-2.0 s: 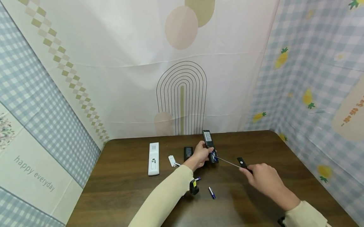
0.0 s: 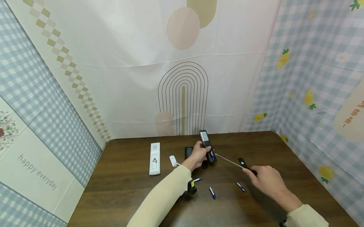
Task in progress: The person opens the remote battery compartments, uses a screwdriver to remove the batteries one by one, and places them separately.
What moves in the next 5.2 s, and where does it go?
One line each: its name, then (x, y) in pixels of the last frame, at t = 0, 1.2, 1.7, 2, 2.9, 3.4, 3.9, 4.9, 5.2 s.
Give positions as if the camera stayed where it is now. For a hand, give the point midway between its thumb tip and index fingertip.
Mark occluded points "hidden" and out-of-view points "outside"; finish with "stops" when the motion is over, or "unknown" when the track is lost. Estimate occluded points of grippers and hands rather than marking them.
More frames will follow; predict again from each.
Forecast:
blue and silver battery: (212, 156) (213, 159) (211, 157) (212, 157) (213, 156) (213, 155) (214, 154) (218, 178) (220, 182)

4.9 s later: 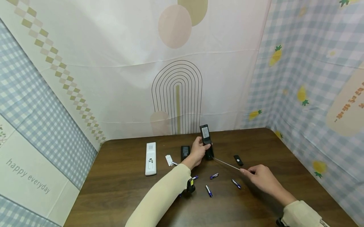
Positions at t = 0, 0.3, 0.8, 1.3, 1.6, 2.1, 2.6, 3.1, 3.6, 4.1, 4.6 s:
black remote with white label: (207, 142) (206, 142) (203, 144) (201, 149) (205, 151) (214, 155) (216, 156) stops
long screwdriver with black handle: (237, 169) (237, 168) (242, 163) (246, 163) stops
blue and silver battery: (214, 176) (216, 180) (219, 183) stops
left hand: (210, 141) (209, 141) (205, 143) (203, 147) (206, 150) (214, 151) (217, 152) (217, 154) (217, 156) (216, 155) (208, 158)
right hand: (247, 174) (247, 173) (252, 171) stops

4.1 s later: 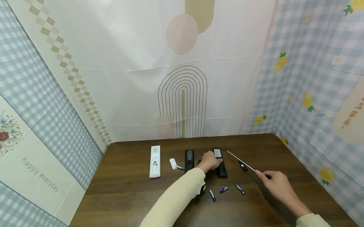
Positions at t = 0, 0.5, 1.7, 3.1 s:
left hand: (220, 160) (212, 162) (178, 173) unknown

